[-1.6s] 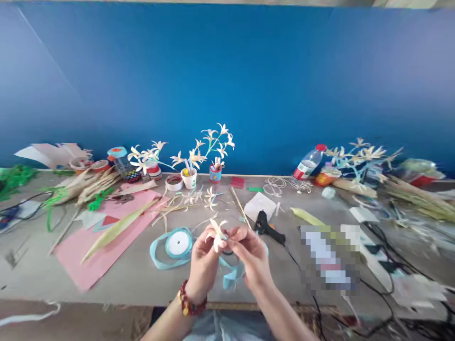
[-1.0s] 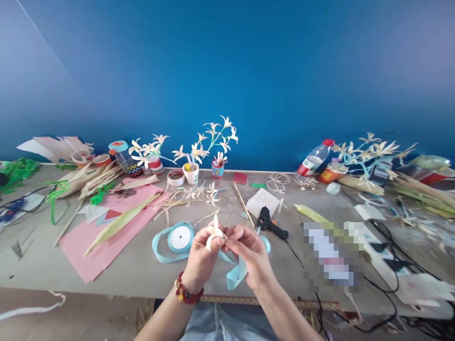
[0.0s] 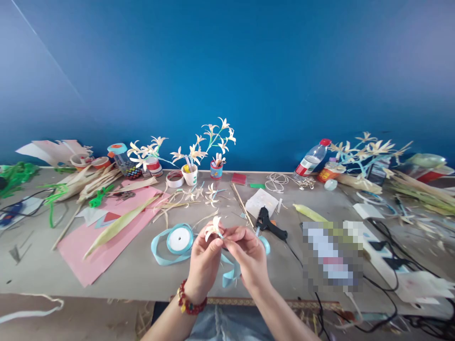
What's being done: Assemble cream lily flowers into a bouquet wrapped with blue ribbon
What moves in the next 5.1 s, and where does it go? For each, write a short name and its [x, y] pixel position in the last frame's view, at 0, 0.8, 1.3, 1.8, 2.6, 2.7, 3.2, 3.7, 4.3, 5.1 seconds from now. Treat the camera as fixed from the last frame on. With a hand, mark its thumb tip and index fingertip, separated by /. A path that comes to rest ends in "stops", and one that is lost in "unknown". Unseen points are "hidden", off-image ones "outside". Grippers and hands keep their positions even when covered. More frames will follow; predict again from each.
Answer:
light blue ribbon: [230, 274] [232, 274] [239, 273] stops
left hand: [221, 238]/[221, 233] [222, 236]/[220, 233] [223, 237]/[225, 240] [223, 235]/[224, 237] [224, 235]/[226, 236] [224, 235]/[227, 238] [227, 235]/[224, 231] [224, 236]/[228, 240] stops

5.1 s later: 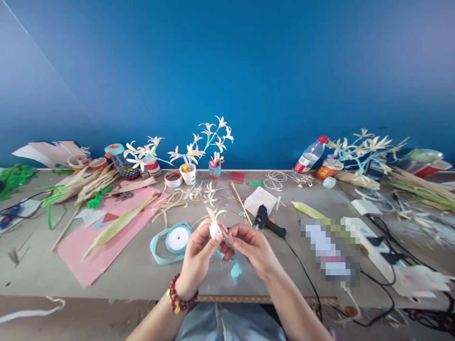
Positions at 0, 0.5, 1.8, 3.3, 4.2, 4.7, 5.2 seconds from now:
cream lily flower on stem: [215, 226] [216, 218] stops
light blue ribbon: [236, 269] [237, 268] [226, 255] [237, 259] [242, 262] stops

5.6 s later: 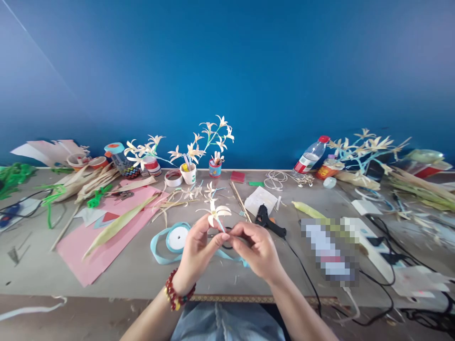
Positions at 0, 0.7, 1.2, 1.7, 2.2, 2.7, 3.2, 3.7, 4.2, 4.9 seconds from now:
cream lily flower on stem: [215, 216] [214, 216] [207, 221] [196, 220] [194, 223] [198, 225] [199, 224] [201, 219] [201, 221] [218, 211]
light blue ribbon: [235, 259] [228, 257] [225, 255] [225, 243] [241, 253] [238, 259] [238, 260] [238, 258] [233, 255] [234, 258]
black hot glue gun: [267, 222] [267, 222] [267, 222] [267, 222] [267, 222] [265, 219] [272, 208] [279, 225] [257, 248] [272, 252]
left hand: [225, 232]/[223, 234] [223, 234]/[221, 239] [221, 234]/[222, 237] [217, 225]/[218, 228] [214, 227]/[216, 230] [216, 230]/[218, 233] [217, 230]/[219, 231] [218, 224]/[220, 227] [222, 224]/[224, 227] [234, 229]/[230, 232]
right hand: [229, 236]/[232, 247] [230, 239]/[235, 251] [232, 239]/[233, 249] [234, 250]/[225, 247] [270, 227]/[268, 220] [269, 227]/[267, 221] [275, 215]/[273, 213] [267, 238]/[266, 242] [250, 258]/[248, 258] [272, 254]/[264, 248]

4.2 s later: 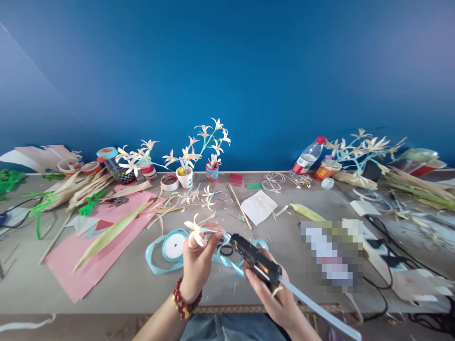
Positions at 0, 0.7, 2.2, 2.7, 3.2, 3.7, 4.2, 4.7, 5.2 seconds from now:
cream lily flower on stem: [198, 229] [214, 219] [220, 221] [219, 220] [218, 220] [203, 215] [203, 216] [208, 222] [208, 235]
light blue ribbon: [231, 265] [232, 271] [229, 270] [229, 272] [230, 274] [234, 272] [235, 269] [233, 268] [257, 275]
black hot glue gun: [256, 260] [272, 266] [269, 275] [274, 281] [272, 244] [272, 227] [269, 229] [273, 229] [273, 229]
left hand: [219, 232]/[222, 235] [232, 238]/[228, 241] [236, 242]/[231, 247] [235, 240]/[228, 245] [235, 241]/[228, 246] [217, 232]/[213, 239] [220, 232]/[216, 237] [231, 234]/[229, 240] [232, 242]/[233, 245]
right hand: [249, 267]/[247, 267] [271, 263]/[263, 257] [274, 272]/[271, 265] [281, 276]/[273, 276] unknown

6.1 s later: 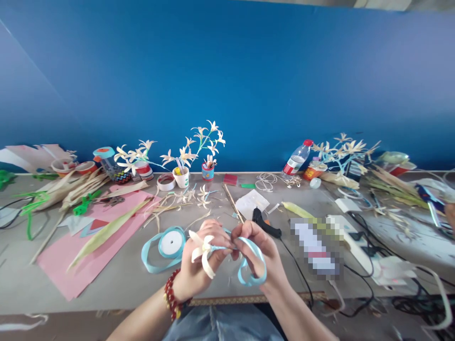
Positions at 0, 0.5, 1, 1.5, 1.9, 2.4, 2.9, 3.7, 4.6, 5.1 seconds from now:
cream lily flower on stem: [206, 248] [207, 251] [207, 251] [207, 250] [202, 245] [203, 250] [203, 240] [194, 246] [190, 246] [189, 249]
light blue ribbon: [255, 263] [257, 266] [257, 266] [257, 265] [258, 262] [257, 265] [253, 266] [239, 281] [237, 277] [233, 283]
left hand: [229, 248]/[235, 250] [230, 251]/[236, 254] [230, 249]/[238, 256] [230, 250]/[235, 256] [227, 246]/[230, 250] [228, 249]/[233, 250] [229, 248]/[228, 242] [223, 256]/[224, 256] [219, 251]/[221, 251] [217, 253]/[220, 255]
right hand: [235, 238]/[245, 242] [233, 242]/[243, 242] [233, 243]/[243, 240] [232, 243]/[241, 241] [235, 239]/[239, 242] [234, 250]/[235, 248] [232, 247]/[236, 246] [234, 257]/[233, 258] [233, 254]/[228, 256] [232, 265]/[226, 257]

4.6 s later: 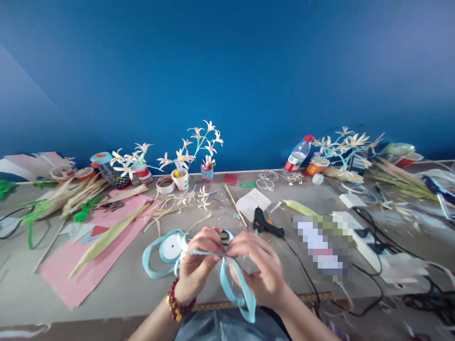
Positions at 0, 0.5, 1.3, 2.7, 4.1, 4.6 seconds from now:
cream lily flower on stem: [188, 252] [188, 254] [165, 265] [182, 252] [177, 256] [179, 246]
light blue ribbon: [238, 284] [235, 289] [222, 286] stops
black-handled scissors: [223, 238] [223, 238] [219, 242] [234, 261] [246, 260] [256, 280]
left hand: [218, 257]/[221, 256] [217, 258]/[221, 259] [191, 259]/[193, 260] [205, 249]/[206, 251] [206, 251]/[207, 253] [208, 249]/[211, 249]
right hand: [233, 259]/[228, 262] [234, 269]/[227, 262] [225, 241]/[224, 238] [232, 273]/[238, 261] [239, 264]/[249, 261] [257, 296]/[264, 292]

